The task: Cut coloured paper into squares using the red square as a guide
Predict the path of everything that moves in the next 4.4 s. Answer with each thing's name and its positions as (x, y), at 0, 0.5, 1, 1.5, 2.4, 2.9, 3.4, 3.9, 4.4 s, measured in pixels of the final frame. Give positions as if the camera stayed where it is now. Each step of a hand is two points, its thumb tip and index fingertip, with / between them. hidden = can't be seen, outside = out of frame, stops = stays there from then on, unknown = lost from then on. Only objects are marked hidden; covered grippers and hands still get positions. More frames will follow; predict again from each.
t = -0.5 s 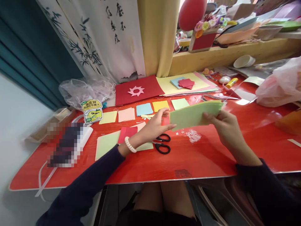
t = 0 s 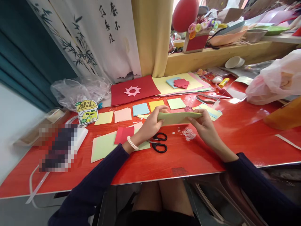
stack of light green paper: (179, 117) (177, 118) (180, 115) (161, 115) (153, 116) stops
red paper square template: (124, 135) (124, 135) (126, 135) (122, 119) (140, 122) stops
left hand: (164, 120)/(168, 109) (163, 121)/(165, 105) (126, 135)/(120, 132) (123, 122)/(117, 126) (136, 124)/(137, 121) (135, 122)/(134, 118) (134, 122)/(128, 114) (134, 121)/(129, 114) (134, 121)/(130, 123)
right hand: (189, 117)/(193, 114) (186, 119)/(189, 113) (189, 120)/(191, 115) (166, 118)/(167, 111) (154, 118)/(152, 114) (154, 118)/(154, 110) (155, 117)/(154, 115) stops

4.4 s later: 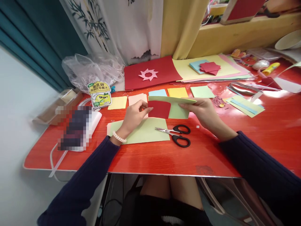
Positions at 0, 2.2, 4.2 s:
stack of light green paper: (173, 107) (170, 108) (171, 113)
left hand: (153, 108)/(148, 111) (152, 109)/(149, 116) (160, 119)/(162, 109)

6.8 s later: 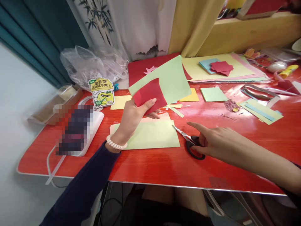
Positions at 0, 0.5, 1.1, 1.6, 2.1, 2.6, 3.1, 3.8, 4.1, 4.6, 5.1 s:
stack of light green paper: (166, 81) (162, 79) (176, 86) (175, 86) (173, 88) (172, 88) (175, 91) (177, 95) (176, 95) (179, 100) (179, 100)
red paper square template: (150, 97) (147, 96) (159, 104) (159, 104) (159, 104) (158, 103) (160, 105) (163, 108) (163, 108) (167, 113) (169, 115)
black-handled scissors: (190, 142) (191, 124) (193, 128) (192, 127) (189, 128) (187, 128) (187, 129) (188, 129) (188, 128) (190, 126) (191, 126)
left hand: (158, 97)/(156, 100) (157, 96)/(155, 100) (168, 104)/(167, 113) (168, 104)/(167, 112) (167, 105)/(166, 111) (166, 105)/(165, 111) (167, 107)/(166, 114) (170, 109)/(167, 120) (171, 110)/(167, 123) (175, 115)/(171, 126) (178, 117)/(174, 130)
right hand: (195, 145)/(187, 125) (189, 140)/(181, 124) (194, 138)/(180, 131) (194, 136)/(182, 134) (190, 134)/(179, 132) (184, 133)/(178, 132) (184, 132)/(177, 132) (184, 130)/(177, 130) (184, 130)/(177, 129) (185, 128)/(188, 137) (186, 128)/(189, 138)

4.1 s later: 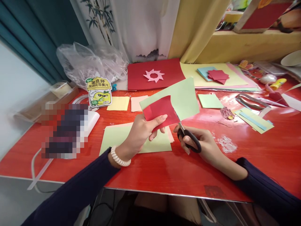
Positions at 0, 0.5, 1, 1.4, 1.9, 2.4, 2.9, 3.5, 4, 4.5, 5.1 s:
stack of light green paper: (175, 100) (177, 105) (177, 106) (179, 107) (184, 111) (183, 113) (185, 113) (178, 132) (187, 118) (166, 95) (176, 103)
red paper square template: (161, 112) (165, 118) (167, 120) (169, 122) (170, 124) (172, 126) (173, 129) (172, 149) (170, 125) (150, 103) (159, 111)
black-handled scissors: (185, 134) (187, 133) (188, 132) (190, 131) (192, 130) (190, 129) (193, 130) (198, 129) (213, 122) (193, 135) (190, 135)
left hand: (169, 115)/(165, 128) (173, 120)/(168, 132) (176, 123)/(171, 136) (178, 126)/(172, 137) (179, 128)/(172, 141) (179, 129)/(173, 142) (180, 131)/(173, 144) (178, 154)/(173, 158) (185, 132)/(184, 135) (163, 109)/(162, 117) (171, 117)/(168, 125)
right hand: (181, 136)/(174, 134) (183, 134)/(185, 143) (183, 134)/(186, 144) (185, 133)/(188, 143) (189, 133)/(193, 147) (186, 132)/(193, 141) (185, 131)/(190, 132) (181, 138)/(189, 129) (184, 126)/(199, 123) (181, 140)/(177, 136) (178, 137)/(176, 139)

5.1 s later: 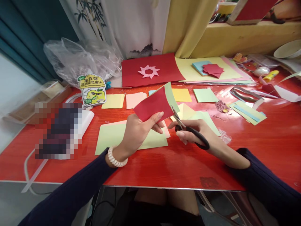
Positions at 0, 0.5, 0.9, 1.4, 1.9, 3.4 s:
stack of light green paper: (169, 98) (169, 97) (168, 97) (172, 102) (173, 105) (178, 110)
red paper square template: (153, 106) (152, 105) (152, 105) (156, 110) (159, 112) (165, 119)
left hand: (165, 112)/(163, 121) (165, 112)/(162, 123) (165, 112)/(163, 123) (168, 116)/(165, 127) (171, 119)/(168, 130) (176, 126)/(171, 138)
right hand: (172, 132)/(171, 134) (172, 132)/(175, 137) (170, 133)/(176, 136) (170, 132)/(174, 128) (174, 131)/(174, 115) (175, 127)/(174, 107)

